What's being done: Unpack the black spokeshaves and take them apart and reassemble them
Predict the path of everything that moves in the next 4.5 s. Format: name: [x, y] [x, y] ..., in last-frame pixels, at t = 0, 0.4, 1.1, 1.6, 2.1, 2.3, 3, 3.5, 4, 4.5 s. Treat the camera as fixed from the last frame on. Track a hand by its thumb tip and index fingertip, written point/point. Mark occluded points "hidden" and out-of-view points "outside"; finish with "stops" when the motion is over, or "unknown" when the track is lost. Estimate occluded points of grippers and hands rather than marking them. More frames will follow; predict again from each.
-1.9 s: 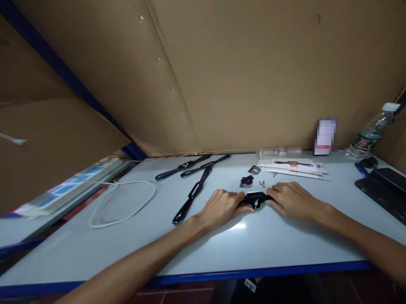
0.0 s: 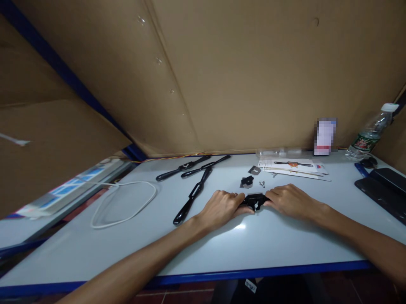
left hand: [253, 210]/[237, 206] [253, 210]/[238, 206] [255, 209]/[239, 205] [255, 211]/[239, 206] [256, 211]/[239, 207] [256, 211]/[239, 206] [257, 211]/[239, 209] [255, 207]/[238, 210] [247, 197]/[238, 203] [238, 195]/[234, 199]
right hand: [265, 203]/[270, 202] [265, 202]/[269, 199] [259, 206]/[265, 209] [258, 208]/[265, 210] [260, 205]/[265, 210] [262, 204]/[264, 210] [261, 200]/[267, 200] [270, 198]/[271, 199] [275, 189]/[271, 194] [278, 189]/[271, 191]

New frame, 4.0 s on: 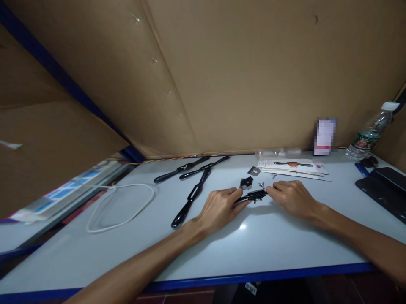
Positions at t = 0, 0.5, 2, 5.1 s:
black spokeshave: [256, 196] [257, 196] [257, 194] [239, 174]
left hand: [246, 199]/[237, 205] [237, 197]/[233, 201] [246, 197]/[233, 199] outside/[245, 303]
right hand: [275, 190]/[271, 195] [277, 190]/[271, 192] [266, 194]/[276, 196] [237, 179]/[239, 183]

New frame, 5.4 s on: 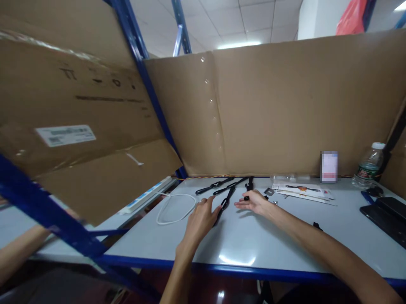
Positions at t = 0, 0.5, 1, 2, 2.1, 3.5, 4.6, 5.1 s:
black spokeshave: [225, 202] [225, 203] [210, 213] [264, 228] [265, 228] [269, 227] [266, 222] [266, 224]
square slotted steel blade: [269, 192] [269, 192] [269, 192] [269, 192] [269, 192] [273, 193] [267, 226] [267, 227]
black spokeshave cap plate: [317, 225] [317, 225] [317, 225] [313, 224] [310, 225] [293, 202] stops
left hand: [218, 205]/[215, 197] [219, 208]/[218, 207] [209, 217]/[205, 218] [261, 230]/[261, 225] [262, 231]/[262, 226] [264, 233]/[258, 226] [264, 232]/[254, 231] [263, 228]/[254, 230]
right hand: [242, 194]/[240, 194] [268, 185]/[264, 185] [296, 193]/[293, 196] [319, 234]/[309, 223] [314, 230]/[312, 226] [269, 193]/[273, 192] [273, 229]/[266, 221] [272, 231]/[269, 223]

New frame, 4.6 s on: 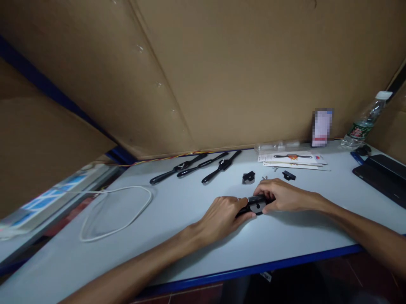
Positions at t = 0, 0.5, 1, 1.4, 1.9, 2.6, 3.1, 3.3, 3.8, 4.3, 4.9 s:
black spokeshave cap plate: [289, 176] [289, 176] [289, 176] [289, 176] [289, 176] [287, 174] [286, 177] [282, 171] [257, 205] stops
left hand: [254, 214]/[242, 214] [253, 211]/[241, 214] [252, 210]/[241, 215] [253, 210]/[241, 215] [252, 210]/[241, 215] [251, 210]/[240, 216] [250, 209]/[239, 215] [245, 212]/[239, 216] [241, 209]/[239, 210] stops
right hand: [265, 211]/[256, 202] [265, 213]/[260, 205] [264, 214]/[260, 205] [265, 214]/[260, 206] [264, 215]/[260, 206] [289, 180]/[293, 177] [287, 178]/[290, 179] [283, 170]/[284, 172] [259, 200]/[260, 203] [266, 176]/[268, 180] [281, 169]/[276, 173]

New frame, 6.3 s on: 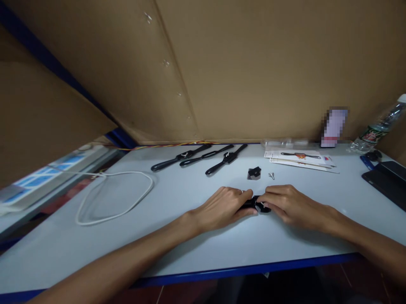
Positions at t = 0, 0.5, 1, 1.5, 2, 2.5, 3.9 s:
right hand: [267, 204]/[260, 212] [265, 206]/[258, 209] [262, 206]/[268, 212] [270, 207]/[260, 203] [260, 198]/[276, 210] [260, 205]/[272, 213] [261, 192]/[278, 206]

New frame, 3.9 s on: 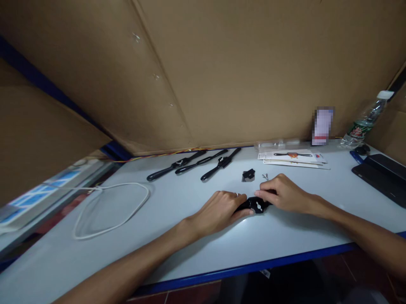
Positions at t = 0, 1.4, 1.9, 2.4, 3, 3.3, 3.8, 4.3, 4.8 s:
right hand: [255, 193]/[272, 204] [266, 206]/[255, 204] [254, 199]/[271, 210] [256, 184]/[268, 202] [260, 182]/[277, 201] [258, 188]/[264, 206] [254, 194]/[261, 216] [258, 192]/[267, 208] [259, 195]/[268, 208]

